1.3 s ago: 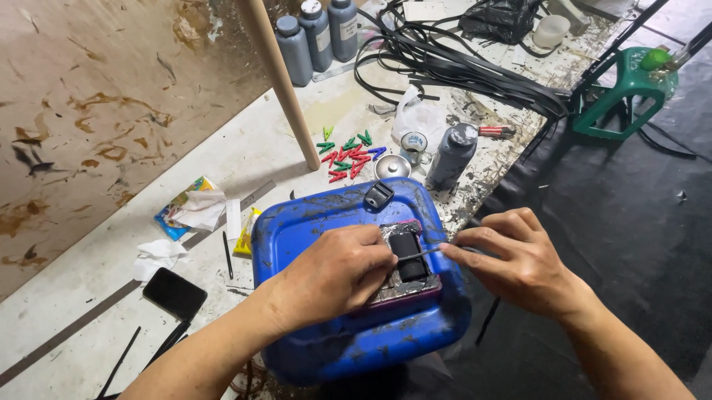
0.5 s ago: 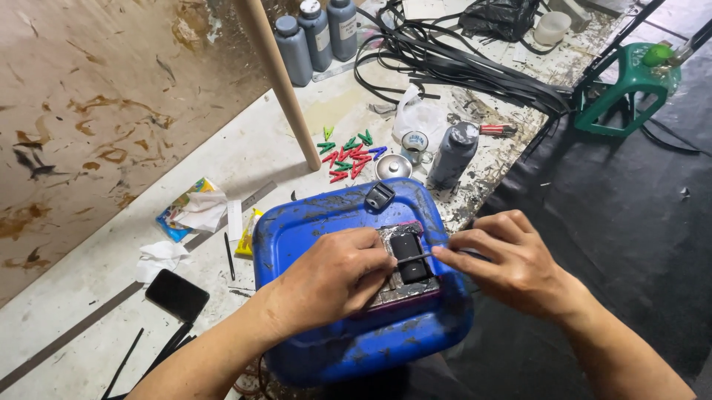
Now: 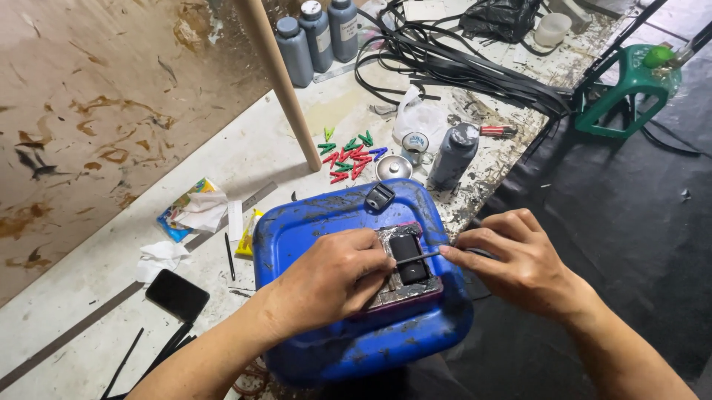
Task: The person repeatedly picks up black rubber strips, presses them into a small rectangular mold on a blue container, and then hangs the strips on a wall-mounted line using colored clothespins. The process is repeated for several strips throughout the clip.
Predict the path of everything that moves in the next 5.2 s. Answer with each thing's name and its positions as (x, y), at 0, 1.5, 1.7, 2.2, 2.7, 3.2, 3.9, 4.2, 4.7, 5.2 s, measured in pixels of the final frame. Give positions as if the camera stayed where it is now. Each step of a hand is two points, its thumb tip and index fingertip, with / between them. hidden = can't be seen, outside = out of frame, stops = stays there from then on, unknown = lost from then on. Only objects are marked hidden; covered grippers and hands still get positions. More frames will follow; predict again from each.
black rubber strip: (421, 257) (418, 257) (401, 263) (404, 263) (406, 261) (410, 260) (413, 259) stops
right hand: (459, 253)/(441, 254) (460, 258)/(436, 250) (437, 269)/(410, 258) (443, 267)/(417, 256) (446, 268)/(421, 255) (449, 262)/(425, 252) (453, 262)/(431, 251) stops

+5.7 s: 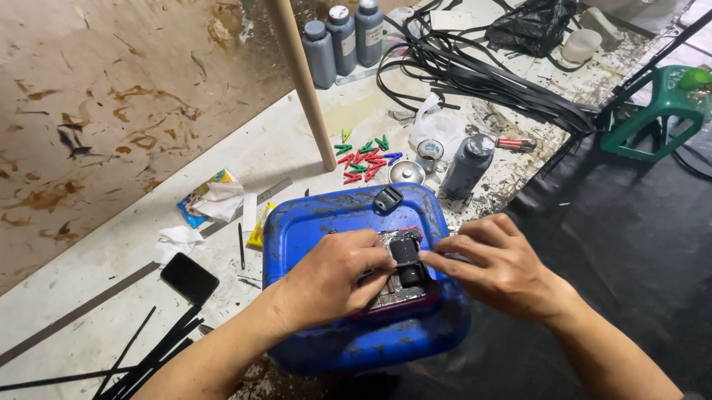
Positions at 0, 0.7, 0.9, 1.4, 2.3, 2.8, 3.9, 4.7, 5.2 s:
black rubber strip: (409, 263) (426, 256) (434, 256) (450, 256) (487, 276) (486, 327) outside outside outside
left hand: (389, 272)/(390, 273) (390, 274)/(403, 272) (399, 269)/(412, 270) (416, 267)/(424, 262) (404, 309)/(367, 270) (392, 310)/(322, 312) (370, 395)/(336, 381) outside outside
right hand: (450, 266)/(423, 253) (467, 257)/(442, 252) (471, 258)/(450, 250) (499, 256)/(473, 249) (526, 270)/(504, 278) (520, 323)/(504, 331) outside outside outside

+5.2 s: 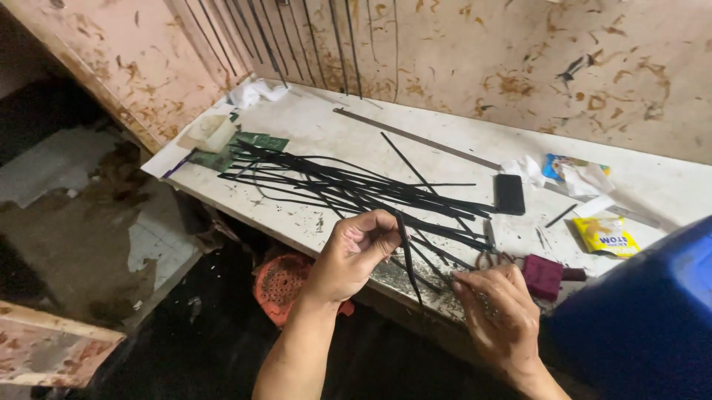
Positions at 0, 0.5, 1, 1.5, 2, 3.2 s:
black rubber strip: (413, 278) (354, 274) (332, 278) (339, 285) (346, 307) (175, 269)
left hand: (401, 238)/(401, 243) (339, 230)/(339, 231) (311, 243)/(312, 249) (307, 269)/(311, 272) (280, 298)/(281, 301) (29, 325)/(40, 328)
right hand: (454, 285)/(458, 275) (391, 272)/(392, 267) (363, 287)/(374, 272) (345, 300)/(373, 281) (364, 311)/(379, 302) (265, 223)/(270, 225)

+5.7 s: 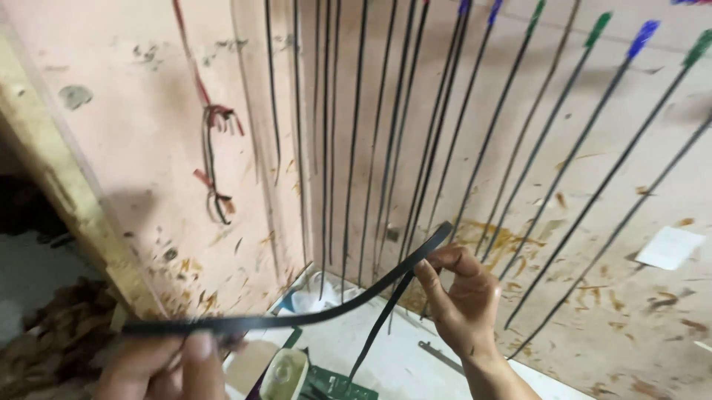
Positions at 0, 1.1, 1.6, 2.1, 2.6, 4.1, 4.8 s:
black rubber strip: (373, 292) (590, 153) (542, 152) (531, 145) (533, 146) (552, 140) (523, 145)
right hand: (420, 267)/(425, 269) (659, 104)/(691, 82) outside outside outside outside outside

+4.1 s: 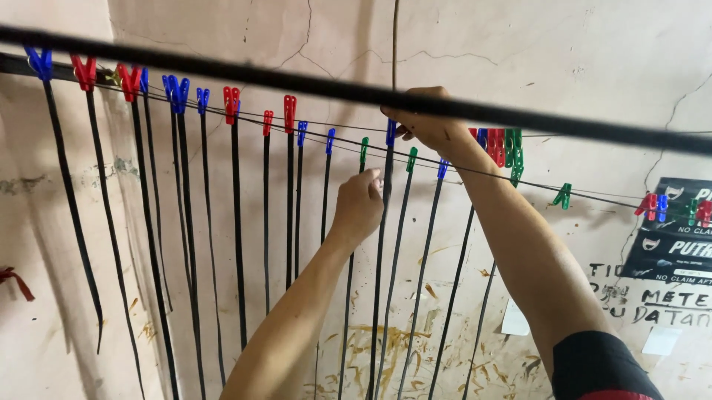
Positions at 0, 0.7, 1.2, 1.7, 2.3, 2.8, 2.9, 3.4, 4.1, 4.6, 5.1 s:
black rubber strip: (377, 272) (346, 288) (334, 307) (319, 326) stops
blue clothespin: (390, 132) (355, 128) (345, 131) (336, 119) (336, 119) (336, 119) (336, 119) (336, 119) hidden hidden hidden
left hand: (376, 183)/(380, 174) (346, 237)/(348, 220) (351, 257)/(341, 234) (370, 337)/(374, 338) (378, 381)/(379, 392) (387, 362)/(390, 370) (393, 363)/(397, 371) (407, 394)/outside outside outside outside
right hand: (382, 108)/(391, 113) (349, 101)/(356, 112) (354, 107)/(374, 123) (391, 208)/(384, 212) (405, 325)/(402, 332) (423, 354)/(422, 356) (425, 355)/(424, 354) (438, 390)/(433, 378) outside outside outside

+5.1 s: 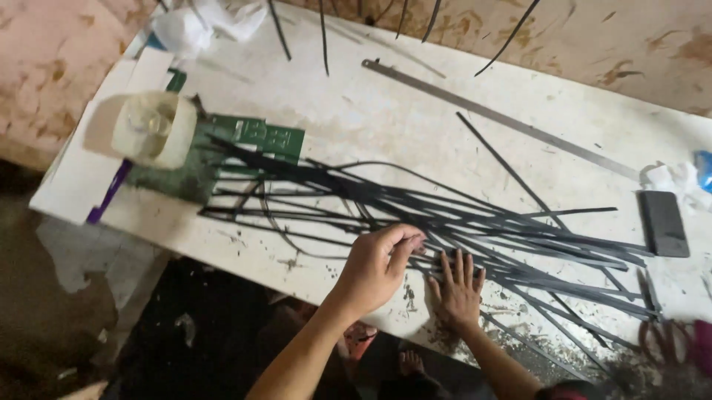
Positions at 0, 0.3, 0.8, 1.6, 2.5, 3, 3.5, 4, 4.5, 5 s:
black rubber strip: (373, 222) (373, 222) (401, 228) (636, 343) outside outside outside outside outside outside
left hand: (418, 240)/(425, 238) (490, 351)/(493, 352) outside outside outside outside outside outside outside outside
right hand: (430, 277)/(444, 251) (441, 277)/(445, 259) (451, 277)/(450, 267) outside outside outside outside outside outside outside

